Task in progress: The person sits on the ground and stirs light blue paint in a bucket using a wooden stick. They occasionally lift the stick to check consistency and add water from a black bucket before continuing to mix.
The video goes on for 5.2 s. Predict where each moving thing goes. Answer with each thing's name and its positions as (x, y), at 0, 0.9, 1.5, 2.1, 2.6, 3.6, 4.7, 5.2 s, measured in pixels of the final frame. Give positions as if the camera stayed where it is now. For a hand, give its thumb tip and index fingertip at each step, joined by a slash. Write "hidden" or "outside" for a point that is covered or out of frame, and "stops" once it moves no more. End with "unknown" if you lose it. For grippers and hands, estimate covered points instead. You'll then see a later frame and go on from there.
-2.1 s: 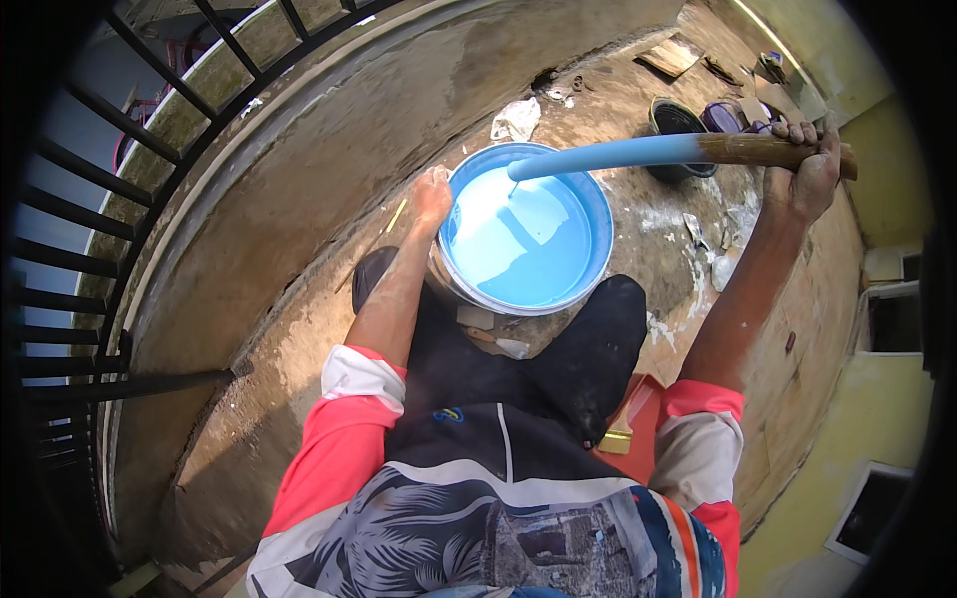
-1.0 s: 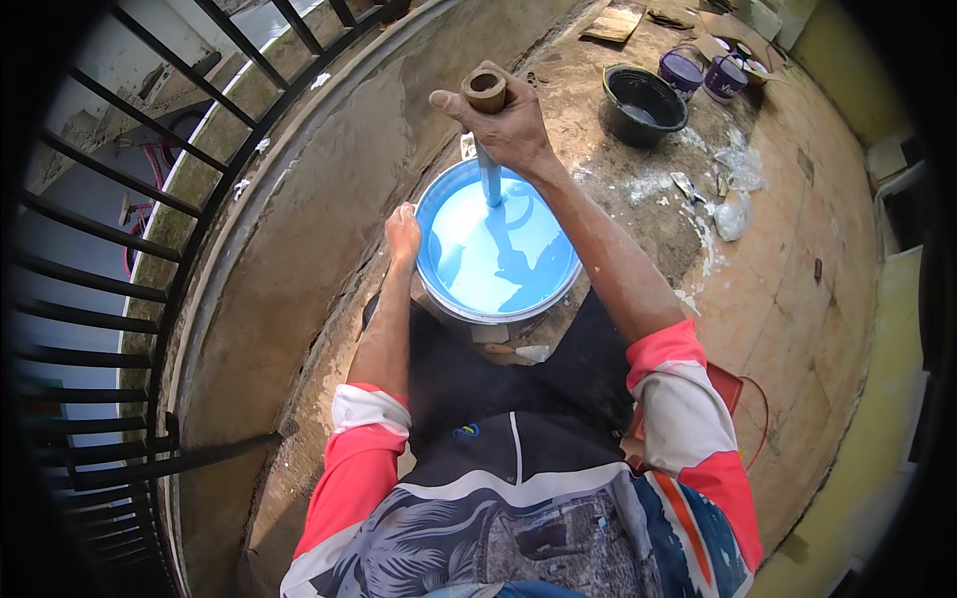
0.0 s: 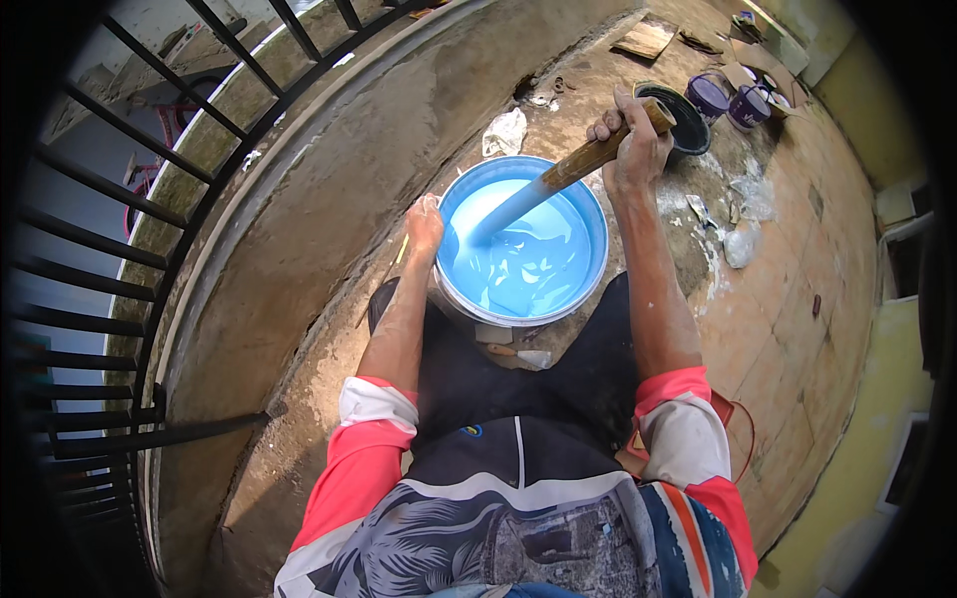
wooden stirring stick: (556, 178) (546, 217) (561, 187) (491, 207) (565, 223) (511, 202) (540, 228) (520, 225)
black bucket with yellow handle: (671, 123) (671, 123) (671, 123) (671, 123) (671, 123) (671, 123) (660, 126) (628, 95)
left hand: (426, 194)/(434, 201) (430, 195)/(437, 202) (431, 194)/(437, 201) (430, 195)/(437, 202) (432, 195)/(439, 201) (517, 170)/(523, 157) (521, 224)/(519, 200) (502, 179)/(506, 171)
right hand: (616, 93)/(623, 107) (551, 151)/(567, 161) (546, 153)/(561, 160) (477, 136)/(501, 146) (547, 187)/(562, 193) (501, 206)/(506, 184) (672, 153)/(674, 155) (658, 156)/(665, 152)

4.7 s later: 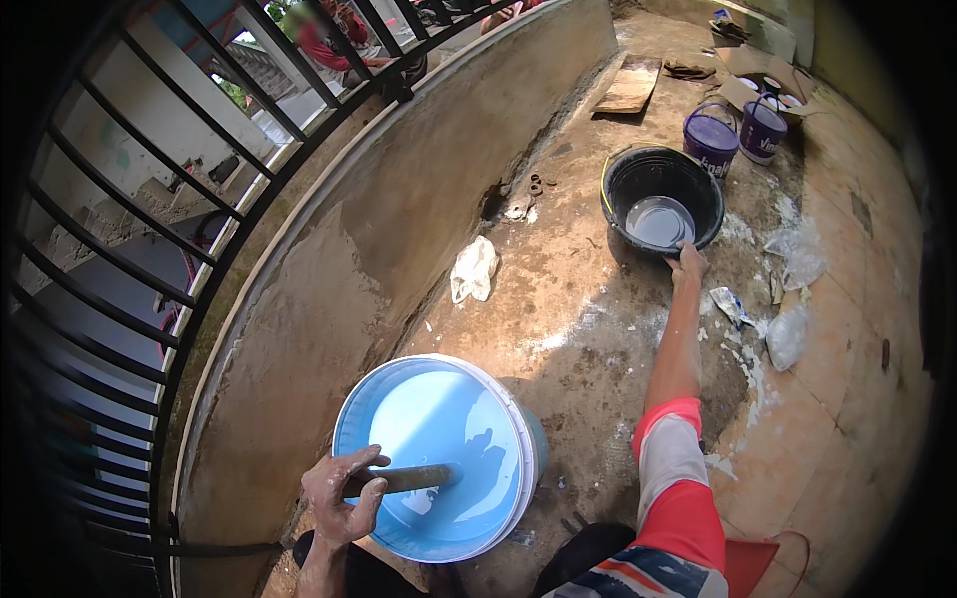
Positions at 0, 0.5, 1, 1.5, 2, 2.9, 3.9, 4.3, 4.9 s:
wooden stirring stick: (408, 478) (386, 474) (352, 467) (368, 467) (373, 470) (375, 477) (388, 489) (387, 459) (416, 461)
black bucket with yellow handle: (661, 205) (578, 198) (459, 232) (442, 261) (432, 274) (453, 273) (675, 250) (627, 273) (627, 273)
left hand: (383, 476)/(374, 449) (353, 424)/(360, 409) (300, 392)/(303, 378) (333, 395)/(336, 382) (341, 396)/(343, 385) (342, 402)/(345, 391) (380, 438)/(394, 415) (394, 402)/(402, 333) (348, 390)/(359, 368)
right hand: (682, 238)/(686, 238) (638, 282)/(649, 271) (550, 338)/(559, 319) (537, 372)/(547, 348) (532, 389)/(538, 367) (550, 394)/(562, 368) (676, 288)/(672, 289) (490, 391)/(510, 330) (394, 452)/(406, 462)

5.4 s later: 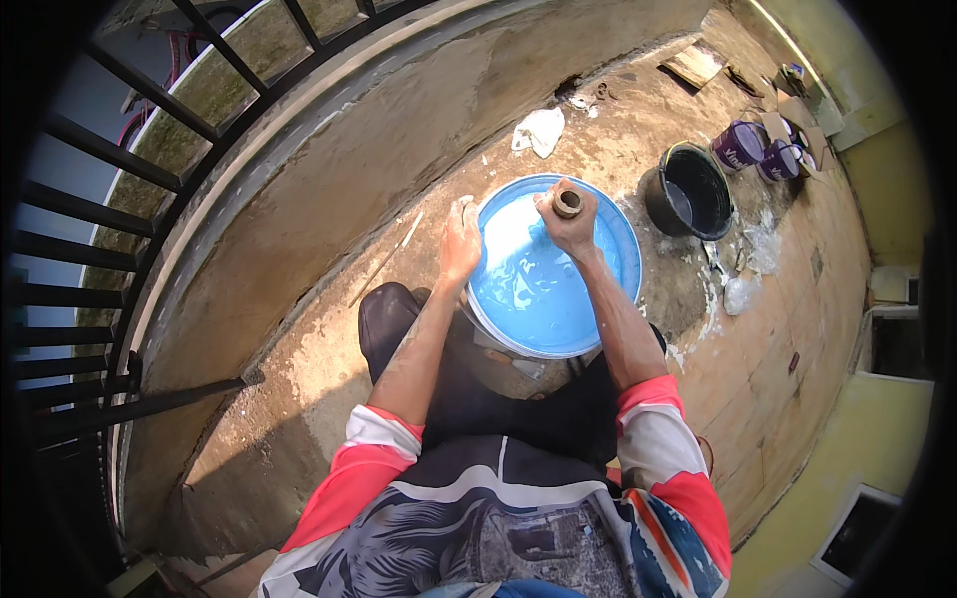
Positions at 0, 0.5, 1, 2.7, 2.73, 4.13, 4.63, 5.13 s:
wooden stirring stick: (565, 206) (566, 274) (573, 213) (583, 271) (583, 275) (598, 216) (601, 247) (578, 227)
right hand: (538, 199)/(553, 210) (560, 243)/(572, 247) (545, 204)/(557, 211) (584, 228)/(595, 232) (587, 232)/(598, 238) (615, 183)/(621, 193) (602, 205)/(608, 213) (595, 191)/(602, 201)

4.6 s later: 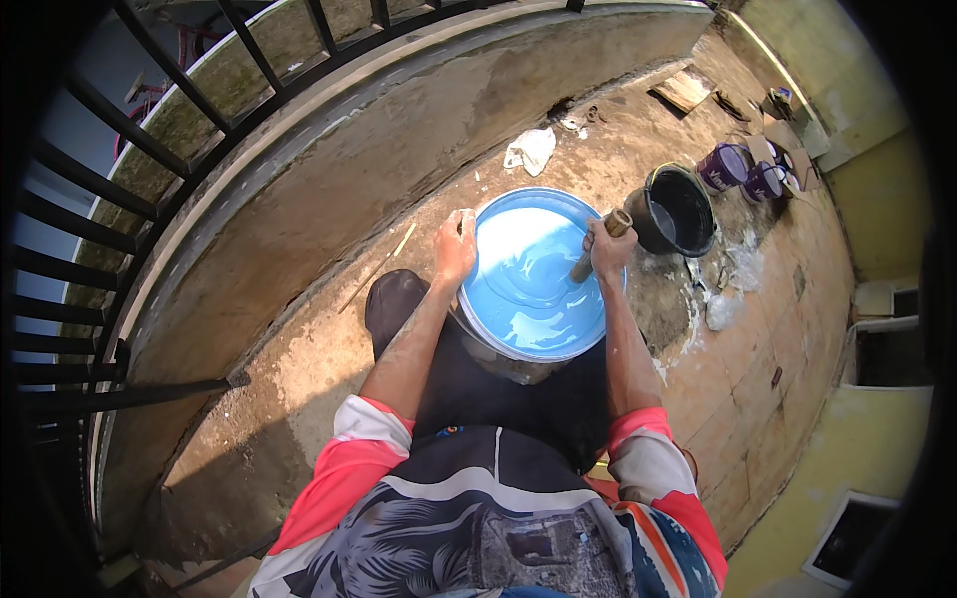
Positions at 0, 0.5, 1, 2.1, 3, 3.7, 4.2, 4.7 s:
wooden stirring stick: (589, 259) (567, 239) (586, 239) (578, 230) (567, 228) (582, 236) (580, 269) (549, 241)
right hand: (590, 219)/(597, 227) (585, 206)/(591, 215) (582, 206)/(589, 215) (593, 197)/(597, 206) (582, 196)/(589, 206) (594, 199)/(598, 210) (580, 229)/(589, 236) (562, 208)/(573, 215)

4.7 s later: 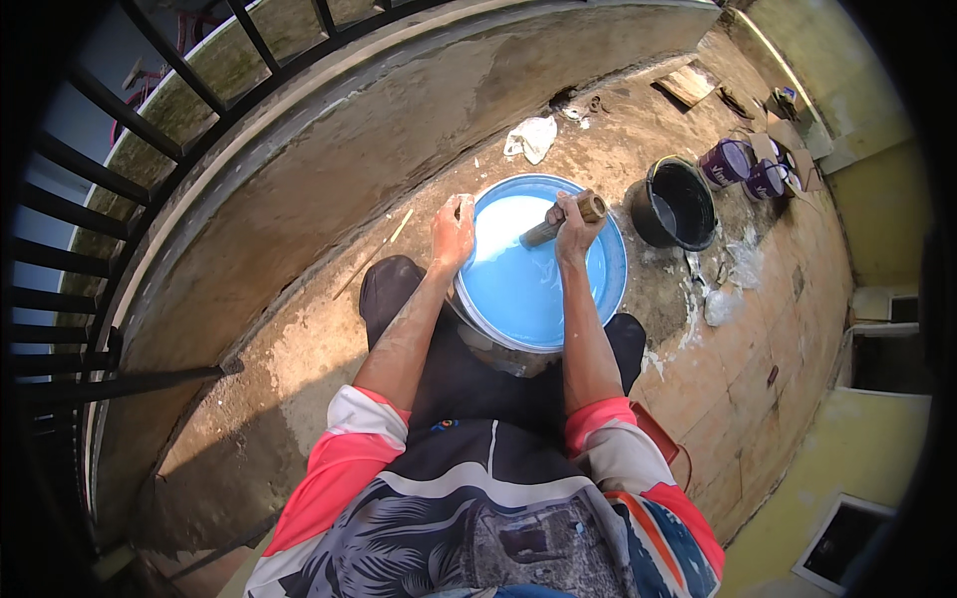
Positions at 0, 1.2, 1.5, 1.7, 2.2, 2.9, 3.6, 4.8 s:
wooden stirring stick: (547, 229) (600, 244) (569, 225) (553, 255) (571, 220) (596, 204) (528, 289) (587, 224)
right hand: (562, 196)/(573, 203) (608, 204)/(613, 213) (588, 191)/(596, 202) (558, 214)/(570, 219) (590, 186)/(594, 196) (592, 171)/(596, 179) (499, 280)/(516, 283) (597, 189)/(601, 201)

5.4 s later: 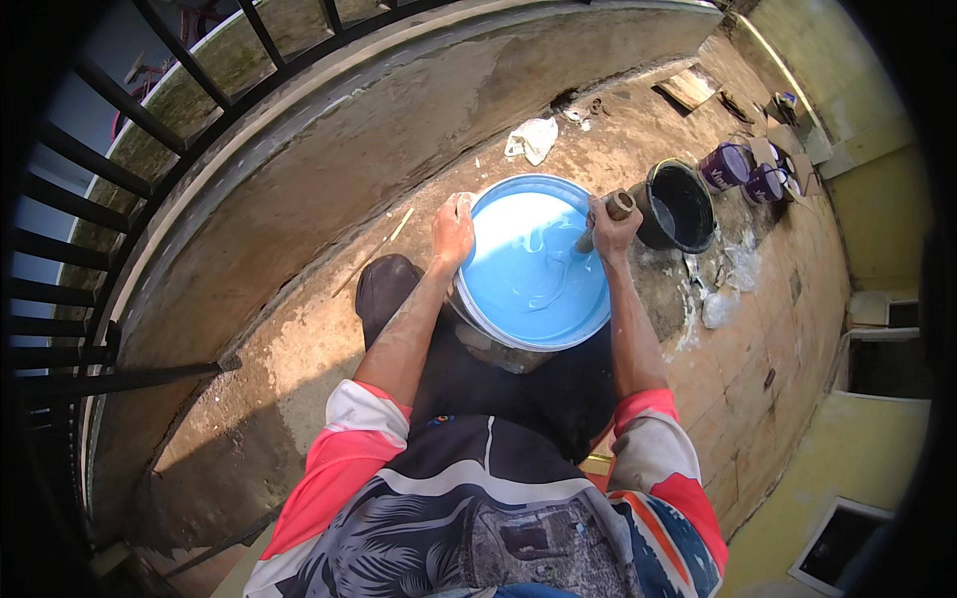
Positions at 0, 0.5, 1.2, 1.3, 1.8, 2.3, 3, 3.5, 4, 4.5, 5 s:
wooden stirring stick: (594, 233) (613, 254) (623, 253) (618, 236) (586, 263) (569, 254) (576, 279) (575, 242) (582, 278) (582, 252) (576, 262)
right hand: (593, 200)/(600, 207) (628, 219)/(637, 225) (720, 210)/(719, 224) (717, 201)/(717, 214) (599, 238)/(611, 241) (625, 225)/(638, 230) (612, 235)/(621, 240) (579, 225)/(590, 232) (632, 241)/(642, 246) (582, 225)/(592, 235) (642, 233)/(656, 237)

